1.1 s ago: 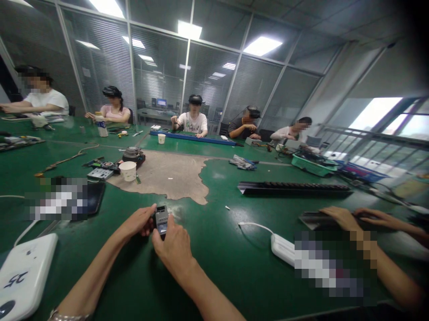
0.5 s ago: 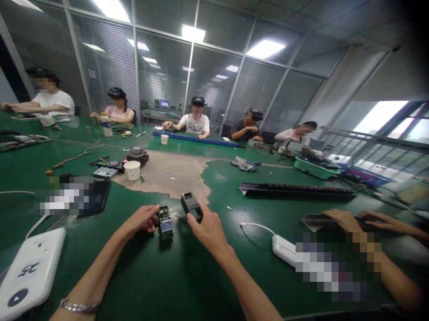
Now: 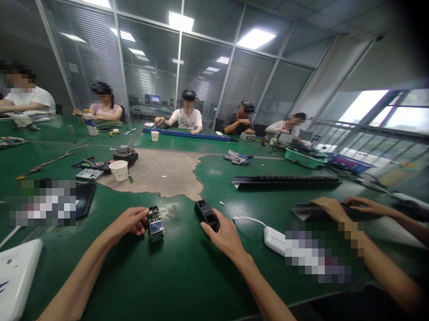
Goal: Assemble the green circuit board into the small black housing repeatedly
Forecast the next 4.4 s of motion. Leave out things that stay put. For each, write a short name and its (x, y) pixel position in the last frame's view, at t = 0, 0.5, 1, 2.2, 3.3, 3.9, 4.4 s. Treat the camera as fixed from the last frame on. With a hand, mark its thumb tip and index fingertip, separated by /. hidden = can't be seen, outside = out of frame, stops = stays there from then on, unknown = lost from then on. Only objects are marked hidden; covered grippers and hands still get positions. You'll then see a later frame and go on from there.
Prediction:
small black plastic housing: (206, 215) (196, 212) (158, 213) (154, 218) (204, 212) (203, 213) (162, 217)
right hand: (206, 223)/(211, 209) (200, 221)/(203, 208) (155, 225)/(163, 210) (149, 231)/(163, 207) (206, 217)/(213, 200) (204, 221)/(208, 206) (159, 227)/(167, 208)

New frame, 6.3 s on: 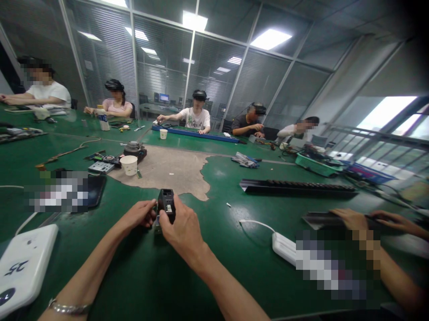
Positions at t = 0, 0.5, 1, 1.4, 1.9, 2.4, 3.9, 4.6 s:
small black plastic housing: (167, 204) (206, 212) (205, 213) (172, 206) (162, 210) (161, 215) (215, 214) (212, 214)
right hand: (165, 212)/(173, 196) (211, 220)/(214, 206) (208, 224)/(212, 208) (172, 215)/(178, 200) (153, 225)/(165, 206) (152, 226)/(171, 207) (215, 221)/(222, 208) (213, 223)/(217, 208)

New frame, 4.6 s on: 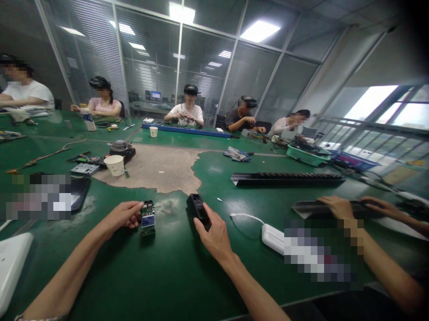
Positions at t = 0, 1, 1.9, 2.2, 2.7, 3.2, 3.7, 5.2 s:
small black plastic housing: (198, 210) (143, 213) (147, 212) (169, 199) (192, 209) (193, 209) (161, 205) (147, 215)
left hand: (146, 204)/(147, 209) (142, 197)/(143, 208) (140, 197)/(145, 204) (144, 199)/(145, 207) (146, 204)/(147, 210) (145, 202)/(149, 203) stops
right hand: (199, 219)/(203, 203) (137, 229)/(149, 207) (141, 223)/(156, 201) (168, 207)/(176, 190) (194, 217)/(199, 201) (195, 215)/(197, 207) (164, 209)/(168, 200) (141, 229)/(156, 207)

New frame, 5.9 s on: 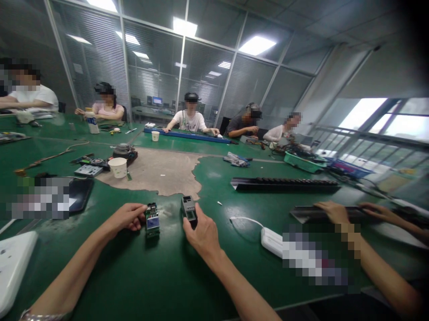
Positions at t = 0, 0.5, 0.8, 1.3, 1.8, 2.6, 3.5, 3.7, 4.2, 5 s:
small black plastic housing: (189, 210) (192, 211) (182, 209) (151, 210) (148, 216) (150, 211) (188, 208) (188, 208) (178, 202) (150, 211)
right hand: (189, 219)/(198, 202) (193, 222)/(200, 204) (184, 220)/(188, 202) (146, 224)/(157, 205) (143, 234)/(154, 213) (144, 223)/(158, 205) (188, 217)/(194, 203) (186, 218)/(197, 199) (178, 213)/(183, 197) (144, 223)/(156, 205)

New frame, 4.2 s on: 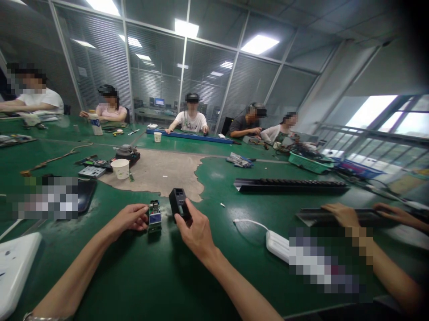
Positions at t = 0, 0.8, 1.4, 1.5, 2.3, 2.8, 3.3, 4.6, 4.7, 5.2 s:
small black plastic housing: (180, 204) (151, 213) (152, 210) (155, 205) (187, 210) (186, 209) (156, 208) (152, 214) (152, 214) (154, 207)
right hand: (180, 215)/(185, 199) (145, 225)/(158, 207) (147, 224)/(158, 203) (150, 219)/(161, 198) (183, 221)/(193, 203) (185, 219)/(188, 204) (152, 218)/(159, 201) (147, 229)/(158, 206) (145, 229)/(159, 205) (150, 215)/(161, 198)

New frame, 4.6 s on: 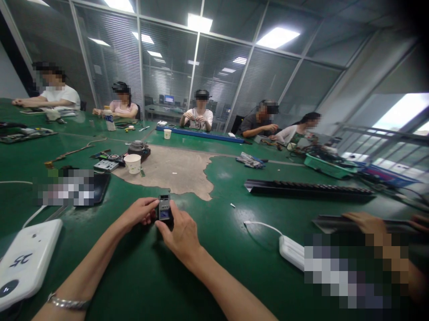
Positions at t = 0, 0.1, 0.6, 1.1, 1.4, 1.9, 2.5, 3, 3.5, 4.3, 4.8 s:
small black plastic housing: (165, 210) (164, 210) (167, 203) (197, 208) (196, 211) (195, 210) (165, 205) (162, 211) (163, 212) (194, 209) (195, 212)
right hand: (160, 224)/(171, 202) (157, 224)/(171, 201) (163, 211)/(173, 195) (197, 216)/(204, 201) (195, 223)/(203, 205) (196, 220)/(200, 205) (161, 215)/(168, 204) (158, 224)/(169, 203) (159, 222)/(169, 205) (194, 218)/(199, 204) (192, 224)/(203, 204)

